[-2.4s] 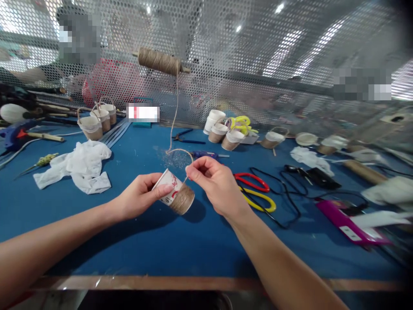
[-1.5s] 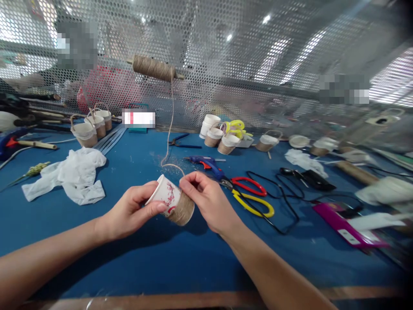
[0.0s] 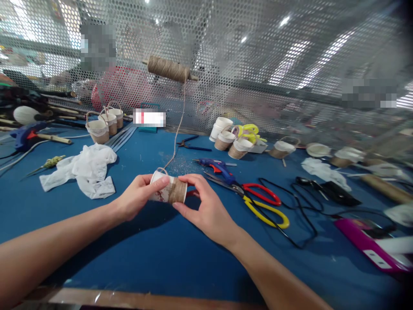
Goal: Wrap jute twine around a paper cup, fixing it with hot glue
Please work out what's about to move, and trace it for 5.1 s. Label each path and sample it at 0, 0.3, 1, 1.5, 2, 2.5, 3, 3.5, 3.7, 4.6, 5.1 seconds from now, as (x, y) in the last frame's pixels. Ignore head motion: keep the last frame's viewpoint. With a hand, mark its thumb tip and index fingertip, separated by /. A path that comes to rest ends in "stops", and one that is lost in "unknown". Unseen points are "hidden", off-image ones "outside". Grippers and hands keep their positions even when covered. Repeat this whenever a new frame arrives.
blue hot glue gun: (217, 167) (217, 167) (217, 167) (215, 165) (219, 157) (224, 180) (215, 200) stops
left hand: (171, 178)/(173, 186) (171, 178)/(172, 187) (171, 179)/(170, 190) (172, 180)/(174, 190) (172, 183)/(174, 191) (171, 180)/(171, 191) (168, 182)/(168, 193) (168, 184)/(171, 194) (169, 183)/(173, 193) (171, 184)/(171, 196) (170, 185)/(170, 197)
right hand: (177, 203)/(178, 182) (176, 204)/(175, 183) (172, 208)/(174, 185) (215, 167)/(217, 166) (221, 164)/(219, 167) (211, 193)/(209, 199) (206, 212)/(220, 227) (206, 214)/(209, 216) (208, 213)/(205, 216) (209, 212)/(206, 214) (208, 211)/(206, 218)

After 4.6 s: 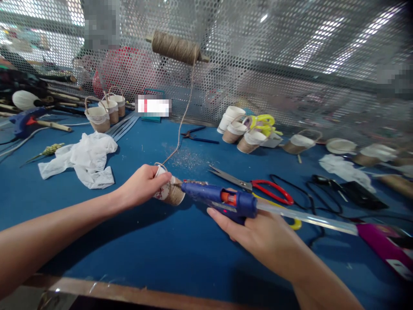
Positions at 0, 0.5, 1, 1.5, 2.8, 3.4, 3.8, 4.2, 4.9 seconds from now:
right hand: (213, 209)/(210, 211) (212, 209)/(209, 216) (214, 207)/(212, 212) (213, 208)/(227, 228) (212, 207)/(217, 216) (212, 205)/(227, 225) (213, 209)/(216, 219) (213, 214)/(210, 218) (218, 210)/(213, 215)

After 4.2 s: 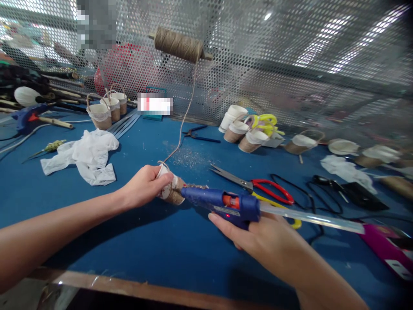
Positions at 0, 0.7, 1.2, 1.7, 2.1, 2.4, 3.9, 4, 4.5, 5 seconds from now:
blue hot glue gun: (223, 204) (224, 204) (227, 191) (240, 191) (242, 192) (245, 193) (224, 209) (226, 210) (231, 205) (237, 197)
left hand: (174, 178)/(177, 188) (173, 177)/(173, 189) (173, 181)/(170, 194) (171, 186)/(163, 200) (171, 185)/(167, 198) (171, 183)/(169, 196) (174, 171)/(177, 183) (173, 171)/(177, 183) (173, 172)/(178, 182) (172, 179)/(168, 196)
right hand: (213, 212)/(210, 216) (218, 208)/(214, 213) (213, 203)/(227, 220) (221, 204)/(234, 222) (220, 204)/(236, 223) (221, 204)/(236, 222) (215, 222)/(210, 218) (215, 215)/(211, 220) (222, 214)/(215, 215) (218, 208)/(230, 226)

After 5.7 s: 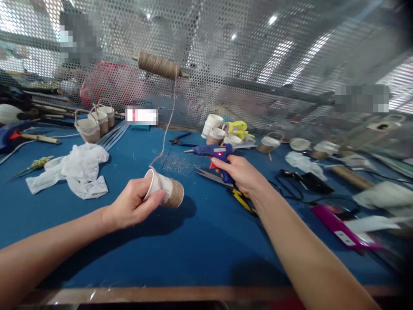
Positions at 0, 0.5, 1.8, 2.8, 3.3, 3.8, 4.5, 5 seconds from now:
twine-wrapped paper cup: (165, 189) (168, 197) (166, 202) (170, 208) (172, 209) (173, 207) (159, 186) (162, 183)
blue hot glue gun: (216, 153) (200, 157) (204, 161) stops
jute twine strand: (166, 133) (166, 133) (172, 145) (172, 145) (172, 146) (171, 149) (165, 138) (165, 137)
left hand: (162, 193)/(154, 206) (167, 200)/(153, 213) (169, 184)/(168, 199) (176, 191)/(171, 206) (177, 194)/(173, 207) (169, 198)/(166, 217) (160, 167)/(162, 180) (164, 184)/(167, 180)
right hand: (209, 159)/(211, 165) (195, 154)/(193, 156) (191, 167)/(188, 172) (188, 163)/(187, 170) (182, 165)/(181, 172) (176, 172)/(175, 180) (171, 179)/(171, 172) (171, 186)/(171, 173)

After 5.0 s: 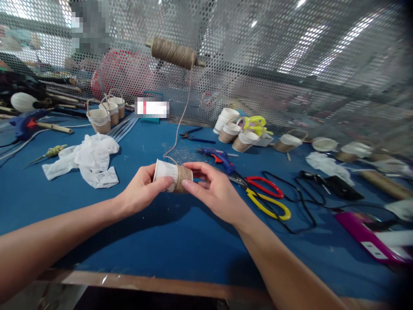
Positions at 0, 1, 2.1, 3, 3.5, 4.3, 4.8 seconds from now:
twine-wrapped paper cup: (174, 177) (174, 179) (174, 179) (178, 178) (176, 174) (174, 189) (170, 184)
left hand: (176, 179)/(179, 175) (177, 189)/(182, 180) (173, 188)/(179, 177) (173, 195)/(181, 187) (177, 183)/(180, 170) (178, 182)/(178, 191) (174, 176)/(172, 188)
right hand: (183, 181)/(182, 167) (180, 185)/(182, 172) (181, 185)/(181, 169) (194, 167)/(186, 168) (192, 176)/(190, 162) (210, 146)/(205, 150) (221, 154)/(219, 153)

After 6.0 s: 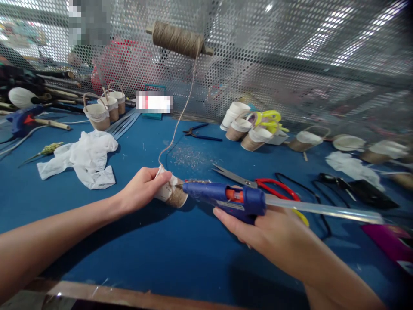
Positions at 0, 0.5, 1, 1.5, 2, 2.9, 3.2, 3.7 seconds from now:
right hand: (224, 204)/(220, 214) (231, 205)/(218, 212) (230, 207)/(220, 217) (230, 207)/(221, 219) (233, 214)/(218, 220) (230, 211)/(219, 218) (230, 212)/(218, 219) (219, 205)/(248, 232)

